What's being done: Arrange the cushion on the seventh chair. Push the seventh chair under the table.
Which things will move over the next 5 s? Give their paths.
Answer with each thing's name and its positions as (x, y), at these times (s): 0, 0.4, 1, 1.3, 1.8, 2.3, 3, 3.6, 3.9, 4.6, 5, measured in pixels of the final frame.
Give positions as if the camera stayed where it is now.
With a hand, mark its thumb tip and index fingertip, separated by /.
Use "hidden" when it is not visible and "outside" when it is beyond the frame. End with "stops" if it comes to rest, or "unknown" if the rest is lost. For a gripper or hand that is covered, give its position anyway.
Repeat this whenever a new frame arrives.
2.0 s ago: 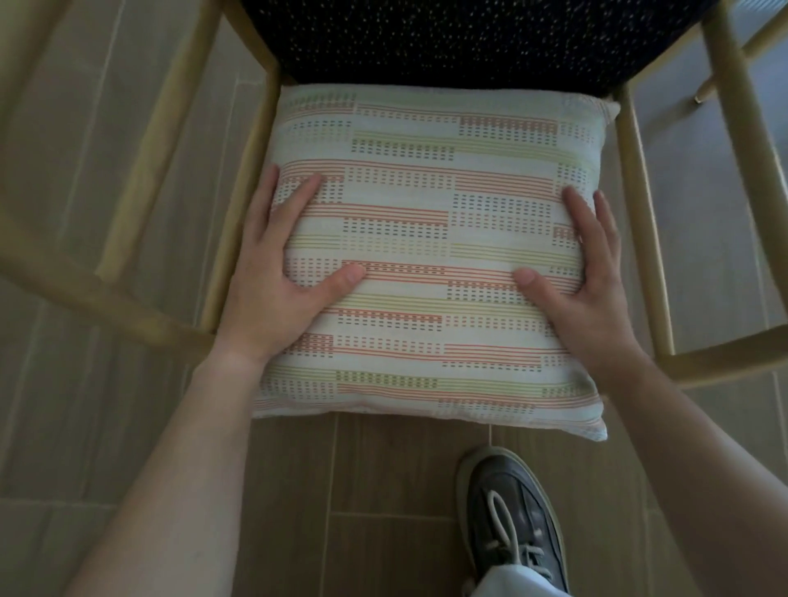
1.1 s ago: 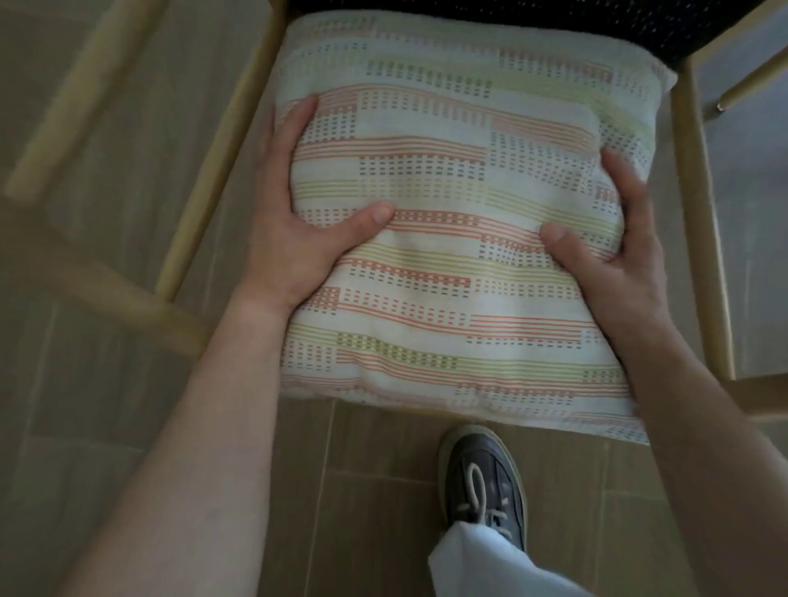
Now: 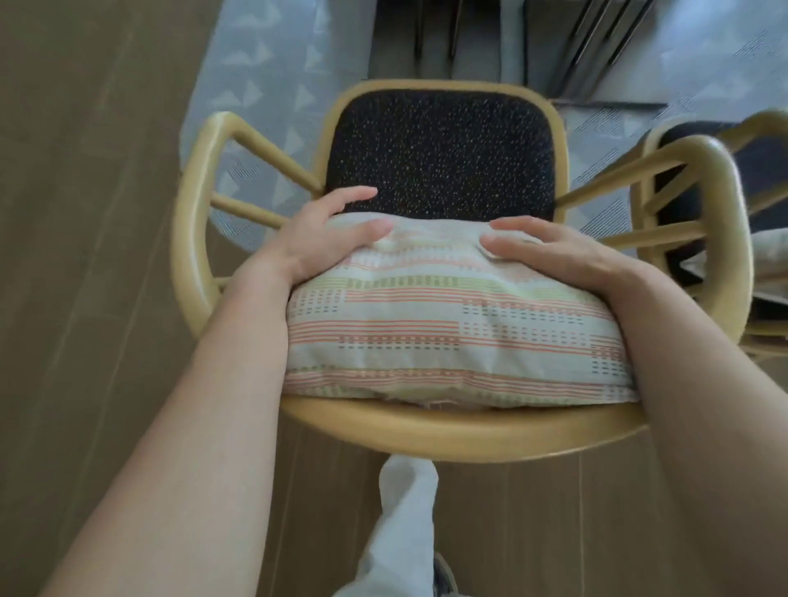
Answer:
striped cushion: (453, 310) (459, 191) (459, 191) (459, 191) (437, 193) (453, 86) outside outside outside outside outside
wooden armchair with dark seat: (441, 203) (441, 203) (441, 203) (441, 203) (444, 155) (449, 95) (451, 15) outside outside outside (441, 13)
left hand: (393, 221)/(384, 190) (406, 104)/(400, 80) (422, 15)/outside (427, 60)/(413, 35) (447, 280)/(420, 267) (446, 163)/(424, 152) (449, 28)/(434, 25) outside outside (432, 2)/(418, 1) (429, 26)/(415, 27)
right hand: (483, 232)/(484, 222) (473, 131)/(480, 99) (515, 41)/outside (552, 128)/(557, 76) (471, 279)/(475, 260) (473, 155)/(478, 160) (477, 12)/(475, 22) outside outside outside (446, 25)/(455, 18)

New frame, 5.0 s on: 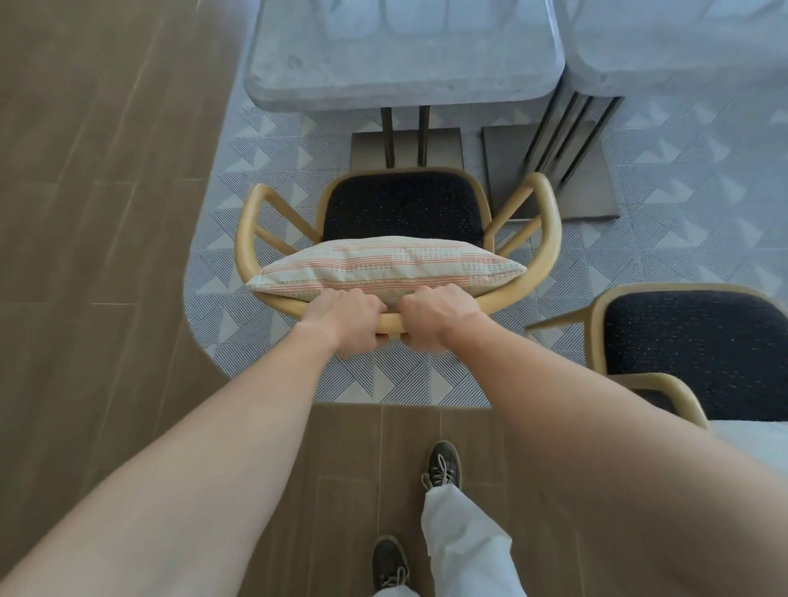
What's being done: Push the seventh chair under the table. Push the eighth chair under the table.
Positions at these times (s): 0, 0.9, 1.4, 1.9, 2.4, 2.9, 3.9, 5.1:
wooden armchair with dark seat: (403, 228) (396, 230) (402, 227) (386, 248) stops
wooden armchair with dark seat: (702, 369) (702, 369) (702, 369) (702, 369) (702, 369) (702, 369) (690, 371) (617, 263)
left hand: (388, 332)/(377, 323) (383, 334)/(372, 330) (392, 336)/(380, 327) (376, 290)/(373, 253) unknown
right hand: (401, 328)/(407, 322) (397, 328)/(399, 320) (401, 329)/(407, 321) (463, 287)/(471, 235) unknown

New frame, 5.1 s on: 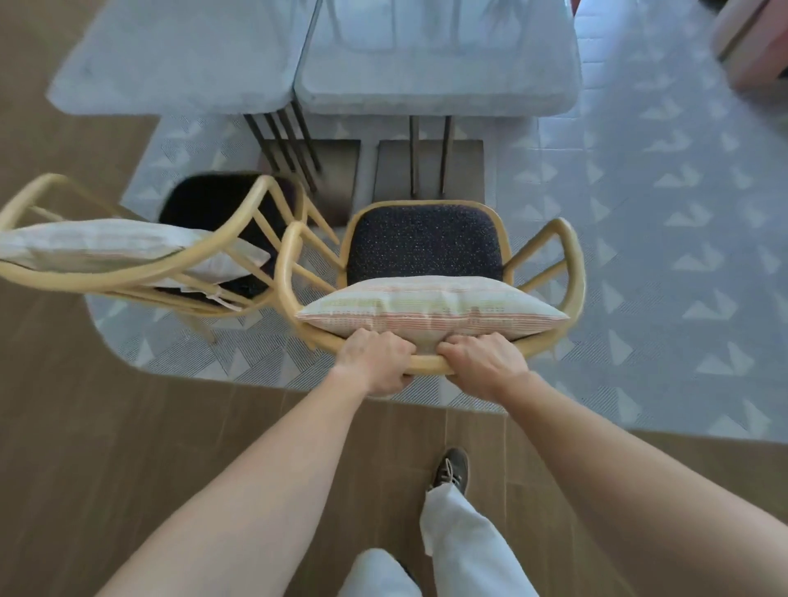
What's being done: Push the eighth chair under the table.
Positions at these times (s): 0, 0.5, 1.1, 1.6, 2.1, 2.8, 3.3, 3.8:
wooden armchair with dark seat: (425, 267) (425, 238) (426, 235) (426, 220) (426, 219) (421, 236) (416, 233) (423, 233)
left hand: (412, 368)/(405, 360) (404, 313)/(398, 303) (401, 297)/(399, 294) (397, 273)/(397, 270) (399, 269)/(399, 266) (386, 303)/(387, 298) (382, 300)/(379, 298) (407, 308)/(393, 297)
right hand: (440, 365)/(441, 355) (426, 313)/(431, 299) (419, 298)/(427, 295) (415, 272)/(422, 271) (416, 270)/(424, 269) (406, 303)/(413, 299) (401, 299)/(408, 295) (397, 312)/(415, 296)

